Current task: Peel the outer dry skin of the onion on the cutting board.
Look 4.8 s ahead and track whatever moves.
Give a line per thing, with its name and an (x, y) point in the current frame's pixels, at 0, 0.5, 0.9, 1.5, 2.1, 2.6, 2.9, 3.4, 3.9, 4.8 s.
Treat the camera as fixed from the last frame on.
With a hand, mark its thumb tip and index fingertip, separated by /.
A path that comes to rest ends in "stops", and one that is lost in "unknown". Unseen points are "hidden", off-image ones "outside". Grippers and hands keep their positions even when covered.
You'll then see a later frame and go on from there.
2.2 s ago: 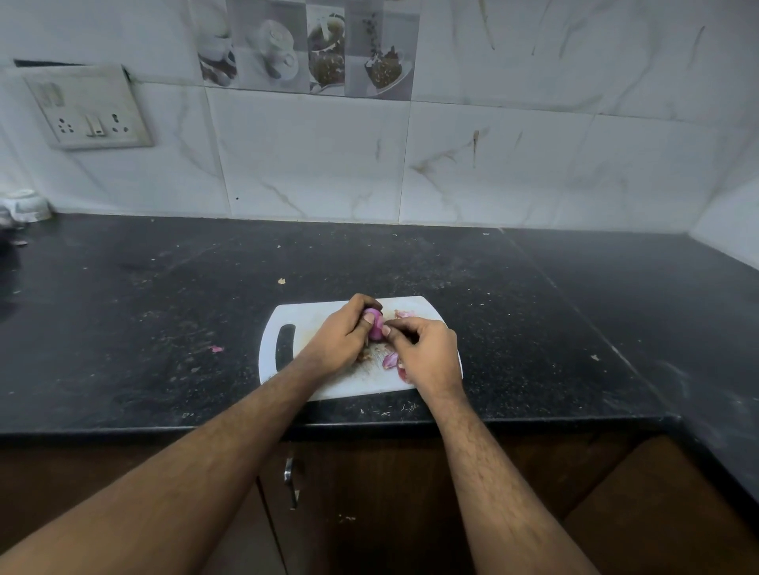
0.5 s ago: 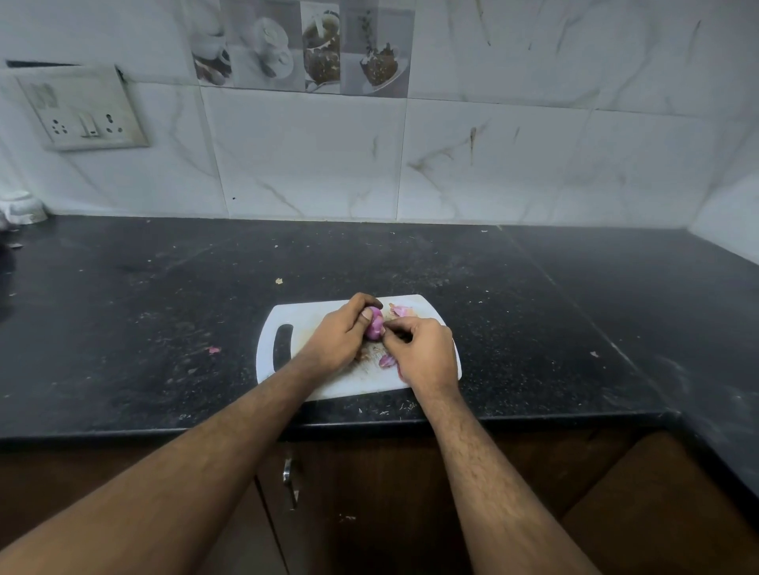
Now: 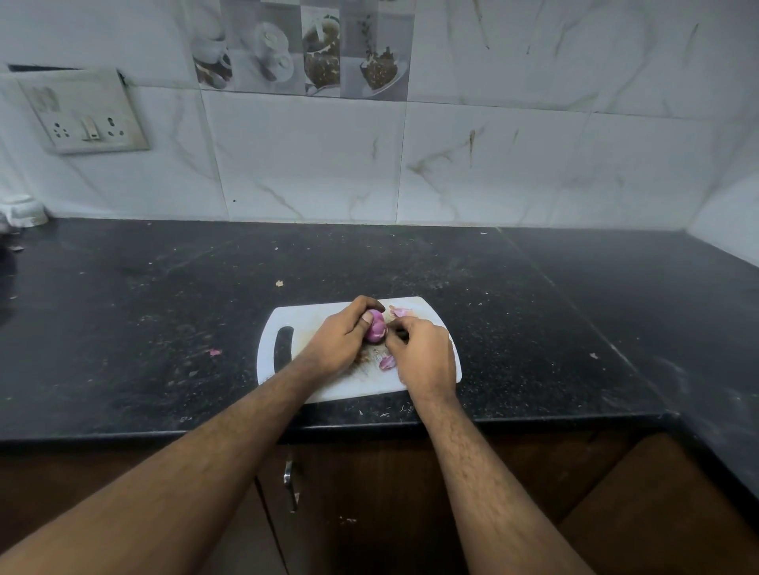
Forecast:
right hand: (387, 327)/(388, 328) (387, 319)/(386, 316) (386, 323)/(385, 318) (381, 319)/(386, 329) (392, 320)/(389, 319) (382, 326)/(382, 322) (381, 326)/(379, 318) (385, 329)/(379, 318) (376, 333)/(373, 328) (388, 328)/(387, 327)

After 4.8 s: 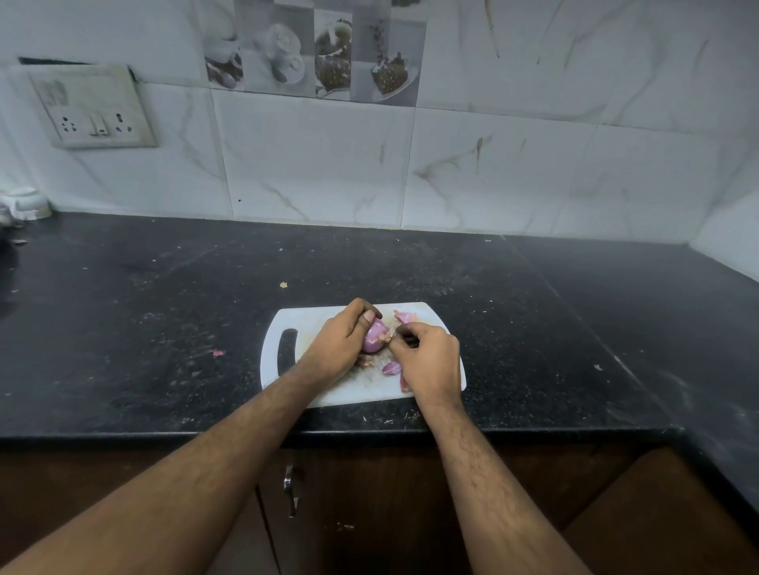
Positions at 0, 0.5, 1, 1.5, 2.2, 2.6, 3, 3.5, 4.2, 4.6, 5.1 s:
left hand: (371, 310)/(379, 322) (366, 314)/(381, 312) (371, 322)/(383, 311) (382, 336)/(387, 315) (376, 352)/(376, 320) (377, 349)/(381, 322) (377, 349)/(386, 322) (377, 349)/(381, 326) (376, 358)/(381, 331) (371, 358)/(375, 325) (392, 355)/(381, 328)
right hand: (393, 333)/(393, 333) (401, 333)/(402, 327) (402, 326)/(399, 323) (424, 323)/(420, 326) (419, 334)/(396, 339) (394, 330)/(389, 327) (396, 332)/(392, 326) (386, 330)/(385, 333) (392, 331)/(393, 334) (398, 330)/(397, 332) (395, 324)/(398, 320)

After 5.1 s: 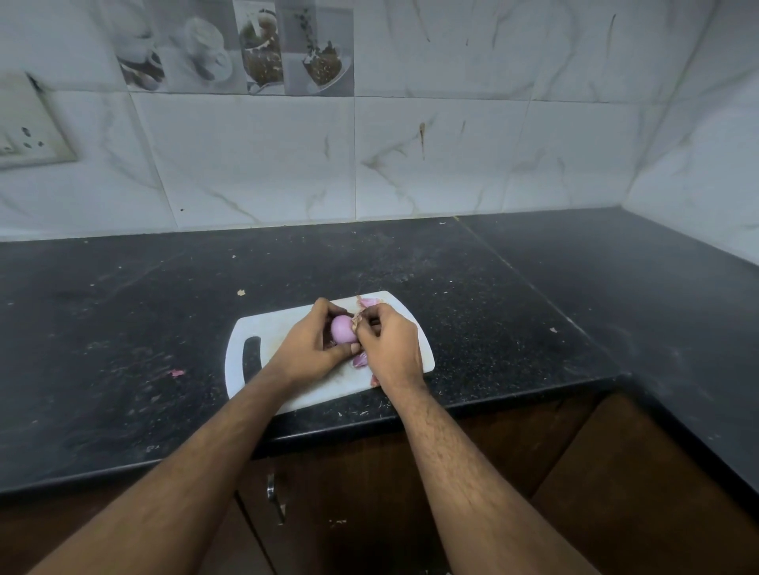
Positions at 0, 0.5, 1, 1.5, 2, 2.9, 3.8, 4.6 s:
left hand: (360, 348)/(346, 322) (353, 344)/(334, 318) (357, 358)/(340, 323) (356, 346)/(339, 318) (353, 340)/(349, 314) (351, 333)/(345, 304) (347, 338)/(352, 307) (342, 342)/(338, 314)
right hand: (359, 317)/(362, 313) (383, 322)/(367, 302) (354, 315)/(355, 320) (372, 315)/(363, 303) (358, 313)/(356, 316) (362, 319)/(358, 316) (357, 325)/(355, 329) (347, 324)/(347, 323)

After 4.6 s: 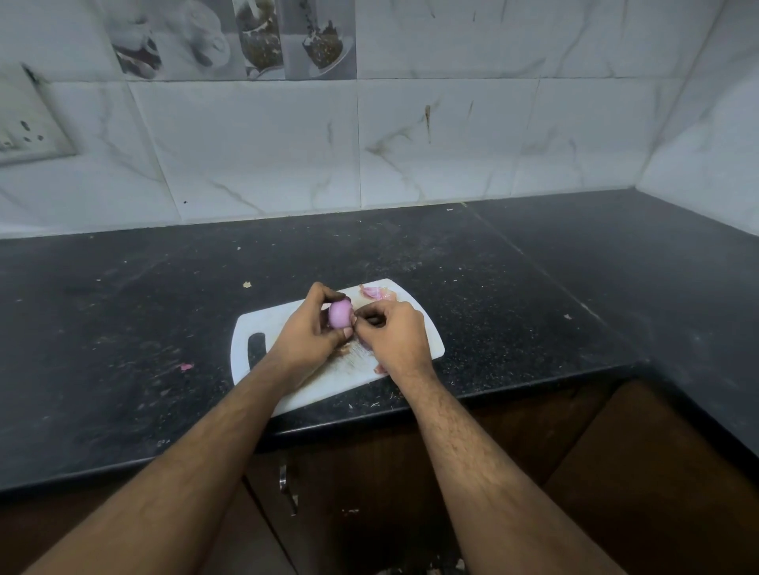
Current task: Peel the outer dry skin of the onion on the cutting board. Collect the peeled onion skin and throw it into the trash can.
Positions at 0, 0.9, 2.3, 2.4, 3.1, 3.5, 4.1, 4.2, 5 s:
red onion: (340, 314) (347, 312) (351, 317) (349, 317) (338, 308) (309, 305) stops
bunch of onion peels: (374, 294) (374, 294) (374, 294) (374, 294) (374, 294) (374, 294) (334, 336) (333, 338) (353, 328)
left hand: (350, 333)/(346, 304) (353, 327)/(355, 294) (369, 335)/(361, 302) (368, 336)/(355, 300) (352, 323)/(336, 299) (317, 317)/(303, 291) (304, 307)/(301, 282) (304, 304)/(303, 281) (314, 282)/(323, 288)
right hand: (355, 314)/(355, 314) (376, 305)/(367, 294) (363, 304)/(360, 301) (360, 305)/(358, 304) (387, 304)/(374, 298) (392, 297)/(385, 286) (342, 315)/(333, 315) (336, 322)/(327, 320) (343, 332)/(345, 332)

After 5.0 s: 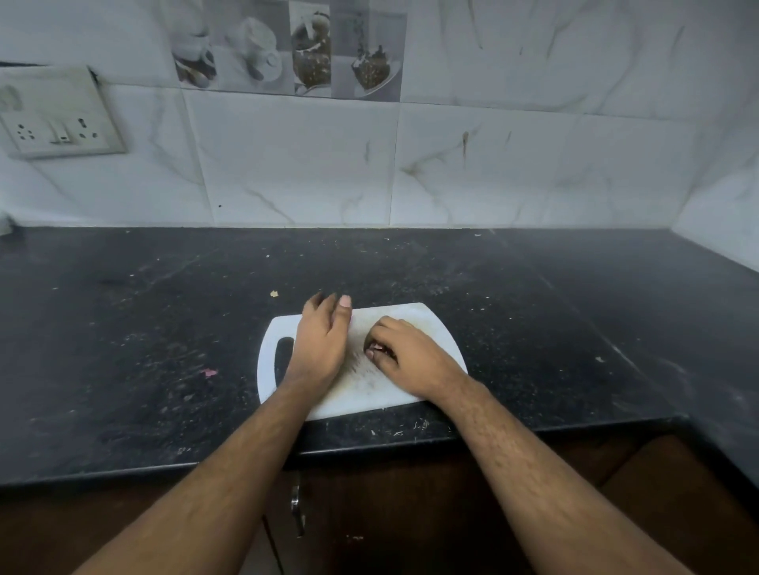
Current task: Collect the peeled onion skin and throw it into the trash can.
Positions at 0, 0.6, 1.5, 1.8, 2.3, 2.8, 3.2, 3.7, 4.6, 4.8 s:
bunch of onion peels: (379, 350) (401, 387) (464, 330) (476, 326) (470, 331) (467, 332) (469, 332) (402, 441) outside outside
left hand: (345, 300)/(352, 306) (404, 343)/(406, 324) (426, 330)/(410, 317) (457, 309)/(475, 331) (465, 403)/(415, 352) (460, 366)/(435, 355) (439, 347)/(420, 355) (366, 398)/(400, 399) outside outside
right hand: (369, 352)/(370, 352) (382, 392)/(382, 369) (468, 321)/(454, 344) (464, 319)/(456, 350) (468, 323)/(460, 348) (468, 320)/(462, 350) (468, 319)/(465, 352) (402, 422)/(384, 456) outside outside

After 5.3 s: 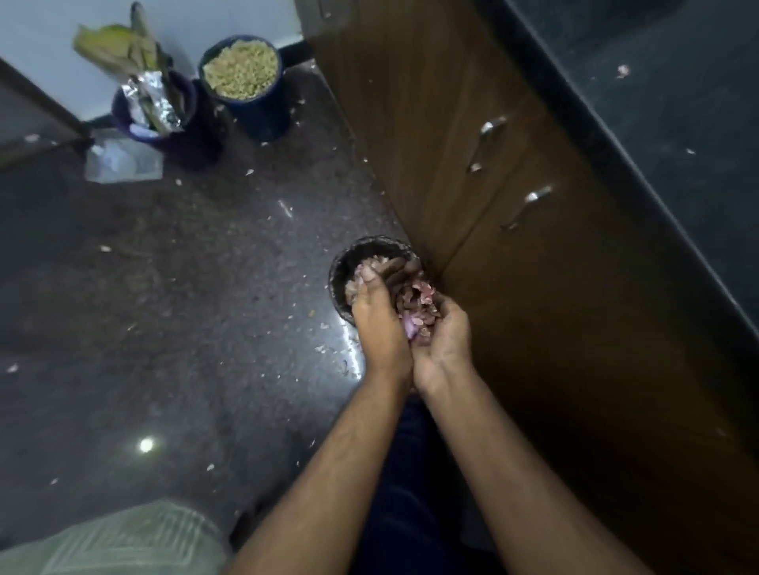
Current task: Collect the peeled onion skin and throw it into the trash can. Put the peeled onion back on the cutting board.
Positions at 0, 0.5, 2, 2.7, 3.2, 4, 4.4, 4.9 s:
bunch of onion peels: (416, 311) (386, 261) hidden hidden hidden hidden hidden hidden
left hand: (368, 268)/(407, 265) (308, 267)/(358, 250) (291, 153)/(360, 157) (401, 53)/(483, 72) outside outside outside outside
right hand: (425, 293)/(400, 279) (416, 257)/(396, 261) (479, 160)/(441, 183) (626, 111)/(540, 135) outside outside outside outside

